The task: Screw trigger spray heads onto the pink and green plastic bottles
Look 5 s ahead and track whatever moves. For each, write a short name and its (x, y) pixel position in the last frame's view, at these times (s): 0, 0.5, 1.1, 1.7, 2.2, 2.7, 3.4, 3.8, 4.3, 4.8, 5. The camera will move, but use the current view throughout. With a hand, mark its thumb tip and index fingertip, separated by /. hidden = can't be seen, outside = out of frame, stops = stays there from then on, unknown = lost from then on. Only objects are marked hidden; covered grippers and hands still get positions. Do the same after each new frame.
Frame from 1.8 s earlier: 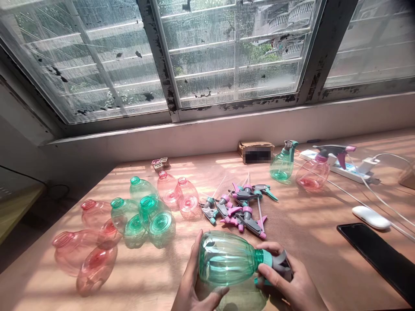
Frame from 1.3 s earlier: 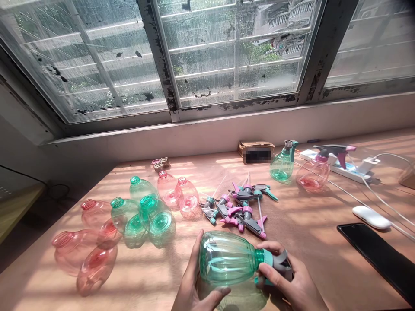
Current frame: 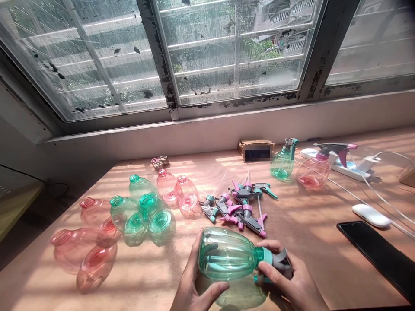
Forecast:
left hand: (221, 278)/(203, 233) (222, 278)/(203, 232) (223, 278)/(204, 232) (222, 278)/(203, 232) (221, 277)/(203, 232) (221, 279)/(204, 234) (220, 293)/(200, 232) (222, 281)/(202, 233) (219, 281)/(202, 234) (218, 284)/(202, 234) (221, 278)/(200, 232)

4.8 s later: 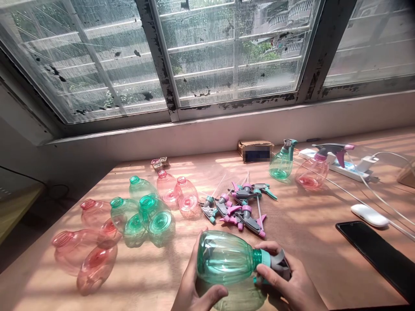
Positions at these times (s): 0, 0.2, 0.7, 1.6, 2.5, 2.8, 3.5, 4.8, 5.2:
left hand: (218, 284)/(202, 235) (221, 278)/(200, 233) (220, 280)/(201, 234) (224, 285)/(201, 231) (218, 287)/(200, 233) (220, 281)/(200, 233) (218, 279)/(200, 233) (220, 276)/(200, 232) (221, 276)/(200, 230)

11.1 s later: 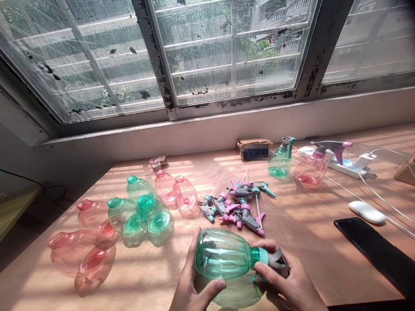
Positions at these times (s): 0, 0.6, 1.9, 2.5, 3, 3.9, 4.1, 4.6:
left hand: (218, 275)/(199, 231) (220, 274)/(199, 229) (219, 274)/(198, 229) (218, 275)/(199, 232) (217, 274)/(199, 232) (217, 272)/(199, 231) (216, 269)/(204, 233) (221, 282)/(200, 232)

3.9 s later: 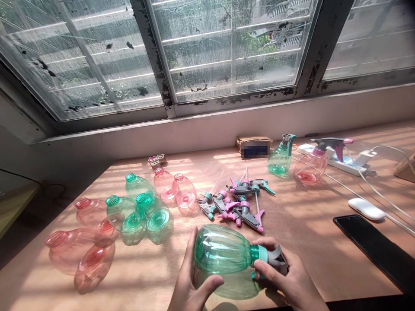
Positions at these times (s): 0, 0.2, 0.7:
left hand: (216, 270)/(198, 229) (216, 266)/(203, 231) (220, 280)/(200, 230)

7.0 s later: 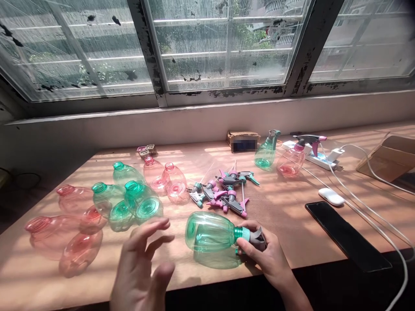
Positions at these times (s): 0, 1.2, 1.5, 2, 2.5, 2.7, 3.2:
left hand: (169, 239)/(158, 219) (207, 250)/(196, 215) (214, 255)/(190, 213) (214, 251)/(190, 213) (214, 252)/(192, 213) (211, 252)/(188, 214) (213, 258)/(188, 214)

